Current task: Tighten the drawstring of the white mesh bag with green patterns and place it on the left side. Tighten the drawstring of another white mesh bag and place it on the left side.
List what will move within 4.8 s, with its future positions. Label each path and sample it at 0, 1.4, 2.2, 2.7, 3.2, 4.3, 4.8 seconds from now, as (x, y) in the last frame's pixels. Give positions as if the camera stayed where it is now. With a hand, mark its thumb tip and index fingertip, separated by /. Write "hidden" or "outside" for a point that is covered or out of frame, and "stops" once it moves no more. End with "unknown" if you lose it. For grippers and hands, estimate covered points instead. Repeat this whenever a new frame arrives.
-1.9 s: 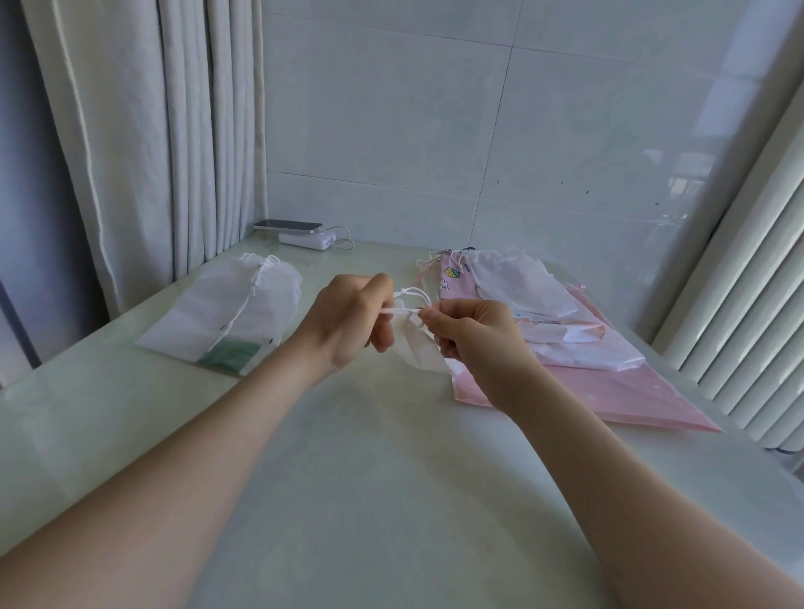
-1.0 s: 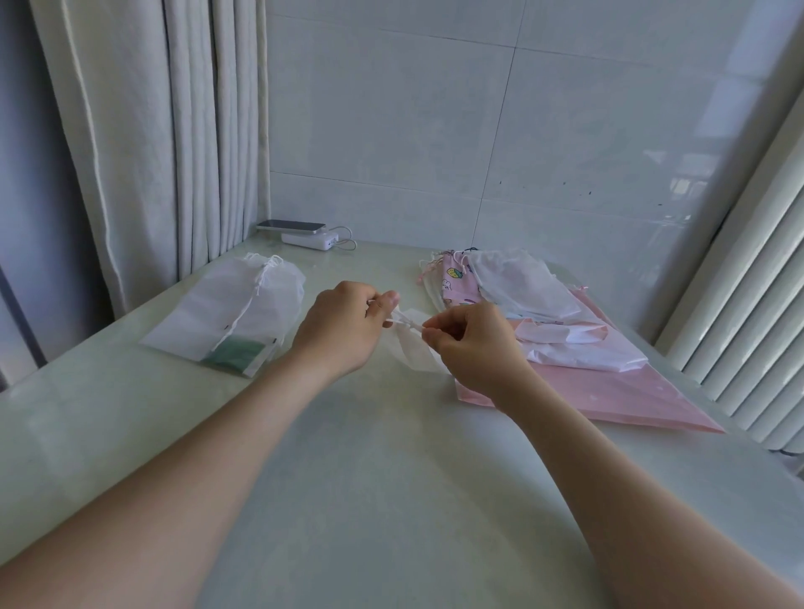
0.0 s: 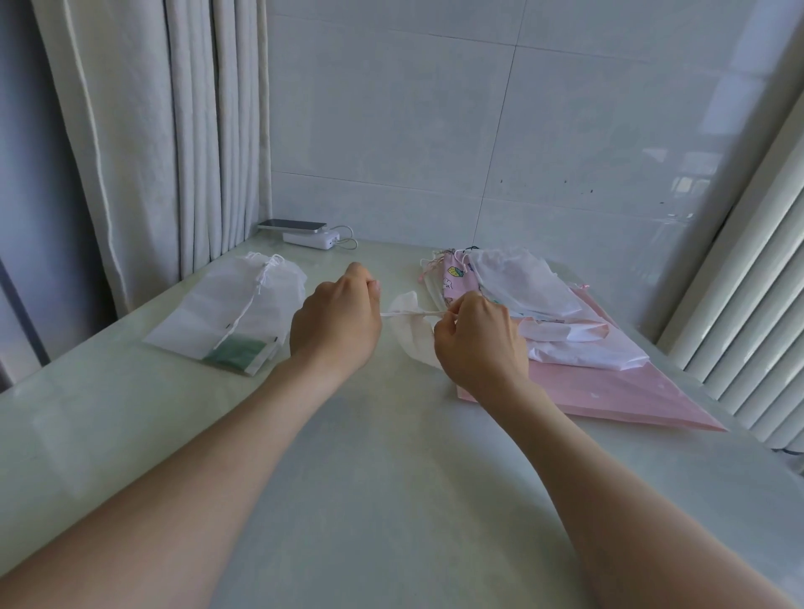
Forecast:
white mesh drawstring bag: (413, 331) (381, 288) (282, 312) (213, 346) (221, 338) stops
white mesh drawstring bag: (525, 284) (525, 284) (525, 284) (525, 284) (525, 284) (517, 275) (457, 286)
left hand: (366, 278)/(365, 290) (344, 266)/(354, 239) (226, 295)/(229, 264) (264, 285)/(255, 272) (367, 318)/(381, 313) (481, 365)/(471, 327) (396, 308)/(371, 273)
right hand: (459, 315)/(463, 324) (427, 265)/(422, 246) (309, 271)/(293, 263) (317, 304)/(297, 300) (411, 286)/(390, 282) (523, 314)/(517, 314) (515, 293)/(506, 284)

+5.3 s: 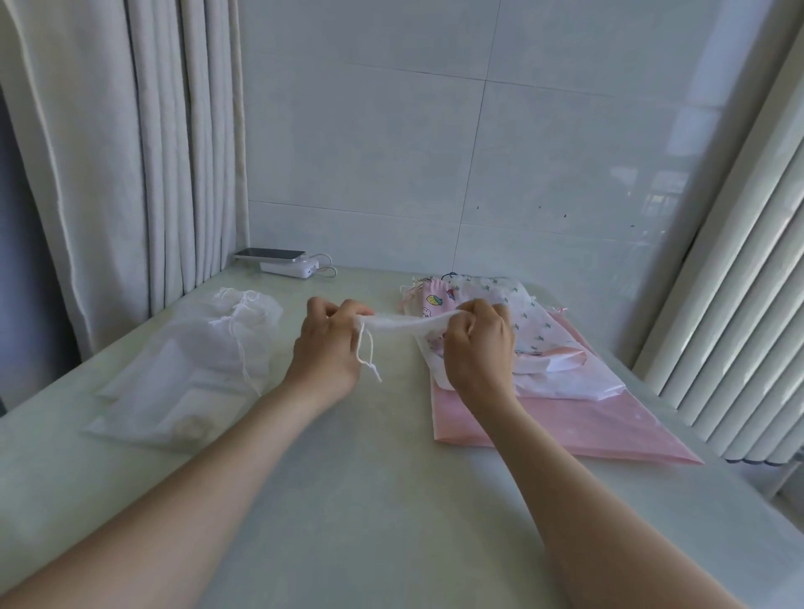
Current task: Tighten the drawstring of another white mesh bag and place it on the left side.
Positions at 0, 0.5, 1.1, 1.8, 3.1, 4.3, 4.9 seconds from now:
white mesh drawstring bag: (408, 324) (368, 338) (372, 329) (374, 330) (375, 336) (366, 346) (365, 343)
left hand: (345, 343)/(368, 314) (323, 353)/(332, 335) (314, 341)/(313, 346) (317, 336)/(334, 332) (315, 322)/(330, 332) (306, 323)/(287, 356) (309, 334)/(303, 342)
right hand: (470, 321)/(457, 322) (354, 347)/(378, 343) (441, 354)/(419, 327) (463, 337)/(439, 319) (441, 335)/(424, 324) (416, 343)/(438, 364) (420, 357)/(422, 361)

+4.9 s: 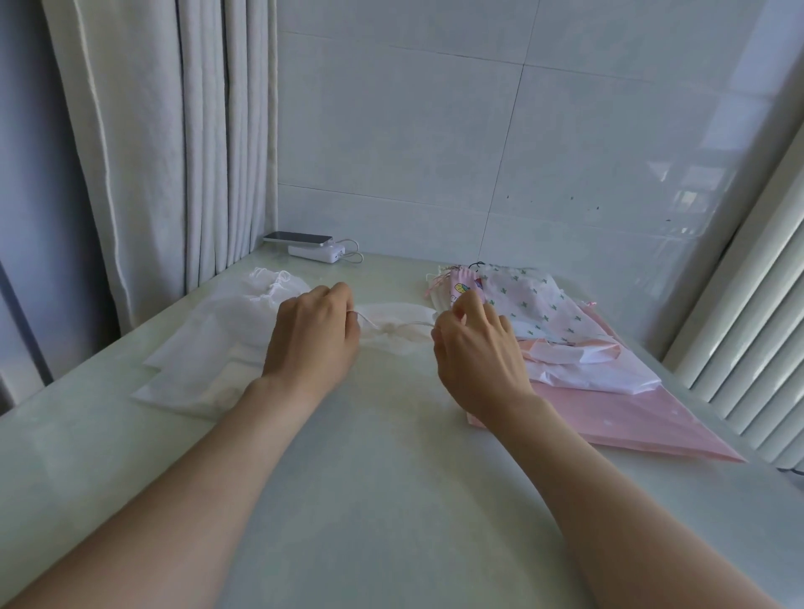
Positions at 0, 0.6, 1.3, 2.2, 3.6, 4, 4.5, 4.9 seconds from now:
white mesh drawstring bag: (397, 326) (410, 326) (406, 329) (414, 340) (419, 355) (414, 355) (400, 354) (400, 353)
left hand: (345, 314)/(340, 322) (385, 303)/(393, 297) (368, 337)/(390, 332) (391, 354)/(408, 295) (417, 351)/(422, 362) (425, 352)/(427, 369) (405, 329)/(412, 350) (406, 332)/(404, 355)
right hand: (453, 342)/(455, 346) (447, 315)/(436, 310) (426, 342)/(406, 356) (425, 327)/(409, 325) (466, 322)/(443, 308) (446, 311)/(432, 282) (410, 338)/(405, 313) (397, 341)/(394, 332)

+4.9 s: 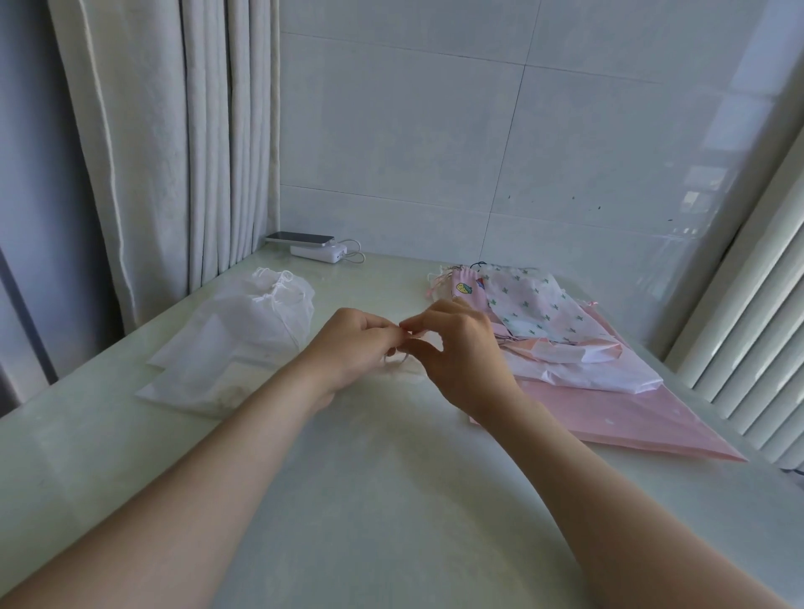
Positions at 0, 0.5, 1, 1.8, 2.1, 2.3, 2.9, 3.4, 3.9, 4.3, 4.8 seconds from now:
white mesh drawstring bag: (402, 353) (402, 335) (405, 330) (413, 333) (406, 326) (405, 325) (406, 324) (412, 327) (411, 326) (411, 326) (418, 329)
left hand: (408, 332)/(406, 354) (393, 337)/(378, 323) (407, 336)/(412, 322) (400, 304)/(411, 358) (386, 334)/(390, 357) (387, 339)/(393, 358) (392, 337)/(394, 349) (399, 322)/(403, 329) (390, 319)/(395, 331) (383, 344)/(383, 357) (388, 336)/(393, 345)
right hand: (399, 341)/(396, 332) (411, 330)/(406, 337) (418, 322)/(407, 334) (419, 320)/(410, 336) (426, 331)/(408, 328) (428, 327)/(414, 327) (438, 342)/(420, 342) (445, 334)/(422, 338) (430, 324)/(442, 337) (410, 346)/(412, 352) (401, 360)/(405, 373)

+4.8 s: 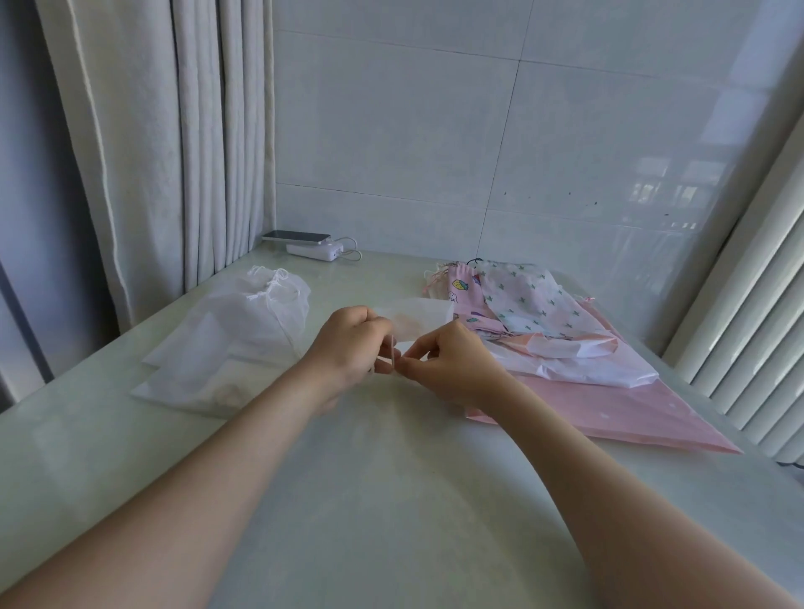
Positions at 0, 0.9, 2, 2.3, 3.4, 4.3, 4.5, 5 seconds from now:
white mesh drawstring bag: (412, 325) (407, 324) (411, 340) (412, 346) (398, 324) stops
left hand: (382, 332)/(387, 341) (395, 325)/(396, 346) (395, 346)/(396, 357) (408, 363)/(403, 374) (406, 336)/(408, 349) (406, 348)/(415, 348) (405, 347)/(408, 349) (400, 333)/(388, 322)
right hand: (395, 357)/(399, 369) (398, 336)/(400, 350) (445, 330)/(439, 342) (431, 322)/(421, 316) (400, 348)/(400, 338) (421, 348)/(408, 351) (421, 351)/(415, 353) (411, 341)/(406, 347)

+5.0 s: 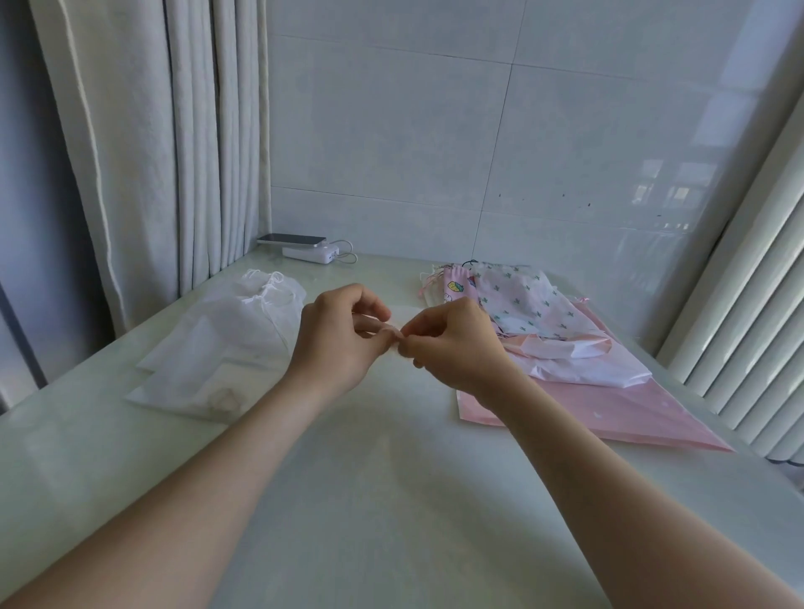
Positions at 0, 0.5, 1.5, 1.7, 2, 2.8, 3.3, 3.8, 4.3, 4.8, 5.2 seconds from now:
white mesh drawstring bag: (393, 325) (407, 332) (400, 337) (402, 341) (393, 335) (403, 327) (404, 322) (402, 311) (400, 305) (321, 288) (284, 310)
left hand: (395, 335)/(383, 324) (399, 336)/(402, 325) (391, 315)/(391, 322) (397, 317)/(405, 326) (373, 309)/(388, 316) (360, 305)/(373, 305) (354, 306)/(369, 304) (368, 321)/(363, 273) (359, 275)/(372, 289) (295, 263)/(267, 256) (294, 317)/(287, 290)
right hand: (406, 343)/(401, 349) (406, 343)/(404, 342) (408, 332)/(409, 332) (407, 331)/(409, 331) (407, 341)/(409, 333) (438, 333)/(442, 341) (457, 332)/(444, 336) (446, 290)/(445, 292) (442, 293)/(462, 253) (355, 330)/(343, 304) (323, 354)/(312, 334)

